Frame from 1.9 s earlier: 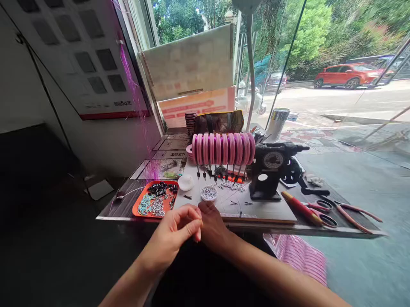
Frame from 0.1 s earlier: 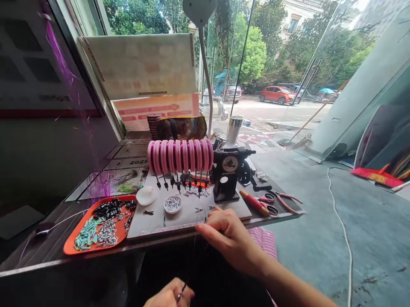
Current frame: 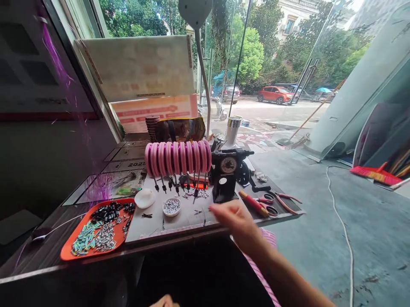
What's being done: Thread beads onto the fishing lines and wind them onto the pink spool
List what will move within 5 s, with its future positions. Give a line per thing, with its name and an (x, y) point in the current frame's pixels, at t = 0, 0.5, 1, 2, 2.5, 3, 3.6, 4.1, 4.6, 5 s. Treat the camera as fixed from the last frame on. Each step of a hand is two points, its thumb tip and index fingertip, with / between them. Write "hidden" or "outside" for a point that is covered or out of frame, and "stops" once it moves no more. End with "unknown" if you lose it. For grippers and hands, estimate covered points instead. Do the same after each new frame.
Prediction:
pink-handled pliers: (284, 200) (284, 200) (263, 223) outside (279, 199) (278, 207) stops
red and yellow stick tool: (253, 204) (253, 204) (253, 204) (253, 204) (253, 204) (254, 225) (172, 265) (181, 239) (216, 224) (244, 213)
fishing line with beads: (187, 262) (166, 290) outside outside outside outside (160, 280) (162, 286) (164, 293) (166, 298)
right hand: (216, 200)/(240, 218) (283, 201)/(285, 193) (262, 244)/(258, 233) outside (278, 199)/(278, 196) (245, 234)/(244, 217) (159, 271)/(172, 276) (171, 223)/(186, 232) (259, 219)/(254, 206) (267, 207)/(271, 213)

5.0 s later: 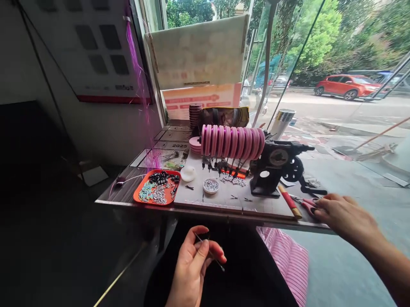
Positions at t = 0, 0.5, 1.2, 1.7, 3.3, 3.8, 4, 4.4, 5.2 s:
pink scissors: (309, 206) (264, 268) (241, 260) (243, 260) (323, 226) (240, 255) (241, 254) (241, 253) (242, 258)
thin metal needle: (210, 253) (214, 263) (214, 267) (214, 271) (211, 263) (212, 268) stops
fishing line with beads: (211, 240) (220, 246) (221, 239) (220, 242) (218, 233) stops
left hand: (209, 239)/(209, 233) (215, 245)/(216, 252) (214, 248)/(216, 254) (215, 250)/(216, 258) (213, 244)/(214, 252) (215, 249)/(217, 257) stops
right hand: (315, 206)/(317, 214) (278, 297)/(272, 275) (251, 272)/(255, 268) (252, 267)/(263, 272) (317, 240)/(320, 236) (249, 263)/(250, 257) (248, 263)/(253, 260) (252, 260)/(257, 259) (247, 266)/(258, 267)

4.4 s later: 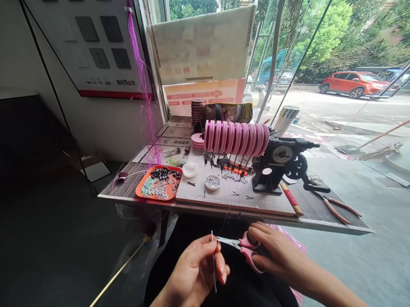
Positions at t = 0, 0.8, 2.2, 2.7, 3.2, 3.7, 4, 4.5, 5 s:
pink scissors: (243, 246) (244, 251) (311, 230) (246, 243) (282, 219) (311, 200) stops
thin metal needle: (214, 260) (214, 261) (213, 253) (214, 256) (211, 246) (218, 260) (214, 254) stops
fishing line with beads: (222, 229) (223, 229) (222, 225) (223, 225) (220, 223) (223, 240) (217, 238) stops
left hand: (218, 243)/(219, 251) (218, 241)/(219, 250) (216, 237)/(217, 246) (217, 239)/(217, 248) (215, 236)/(216, 238) (220, 242)/(224, 248) (219, 241)/(221, 248) stops
right hand: (253, 254)/(258, 253) (248, 259)/(260, 261) (305, 244)/(306, 239) (259, 250)/(259, 248) unknown

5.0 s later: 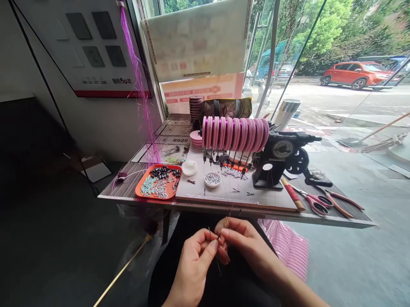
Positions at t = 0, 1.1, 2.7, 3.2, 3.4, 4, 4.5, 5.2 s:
thin metal needle: (215, 252) hidden hidden (187, 185) stops
fishing line with beads: (219, 236) (247, 164) hidden hidden hidden hidden hidden hidden
fishing line with beads: (204, 190) hidden hidden hidden hidden (202, 210) (204, 216) (205, 220)
left hand: (219, 236)/(221, 247) (254, 164)/(252, 168) unknown

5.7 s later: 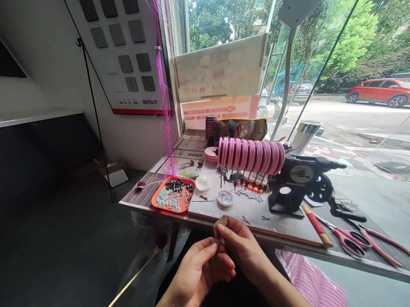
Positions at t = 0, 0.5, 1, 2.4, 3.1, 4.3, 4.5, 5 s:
fishing line with beads: (218, 239) (218, 240) (217, 240) (219, 192) (216, 210) (212, 218) (211, 218) (214, 185)
left hand: (220, 243)/(224, 247) (218, 244)/(219, 243) (219, 245)/(219, 246) (220, 196)/(218, 202) (216, 218)/(216, 229) (211, 228)/(214, 236) (211, 231)/(213, 239) (218, 179)/(220, 182)
right hand: (219, 226)/(221, 237) (217, 225)/(218, 235) (217, 224)/(217, 235) (219, 174)/(222, 181) (217, 177)/(220, 185) (216, 177)/(220, 184) (216, 177)/(220, 184) (216, 176)/(219, 180)

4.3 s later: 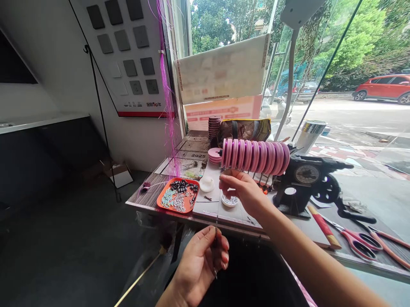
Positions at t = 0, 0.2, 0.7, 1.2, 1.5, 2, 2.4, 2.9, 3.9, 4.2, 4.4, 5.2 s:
fishing line with beads: (217, 217) (217, 217) (219, 184) (222, 208) (219, 210) (218, 199) (224, 185) (228, 180) (220, 206) stops
left hand: (217, 227)/(220, 235) (217, 229)/(219, 237) (223, 179)/(224, 182) (223, 208)/(223, 214) (221, 209)/(223, 215) (219, 203)/(219, 206) (222, 199)/(217, 193) (232, 181)/(231, 181) (229, 223)/(233, 234) (228, 230)/(233, 242) (227, 232)/(234, 242) (232, 243)/(237, 228)
right hand: (221, 177)/(224, 184) (221, 177)/(225, 183) (221, 176)/(224, 180) (222, 185)/(227, 192) (220, 202)/(222, 210) (226, 192)/(224, 192) (224, 178)/(222, 174) (232, 175)/(231, 184) (233, 175)/(232, 178) (233, 176)/(234, 180) (233, 176)/(234, 180) (233, 169)/(228, 173)

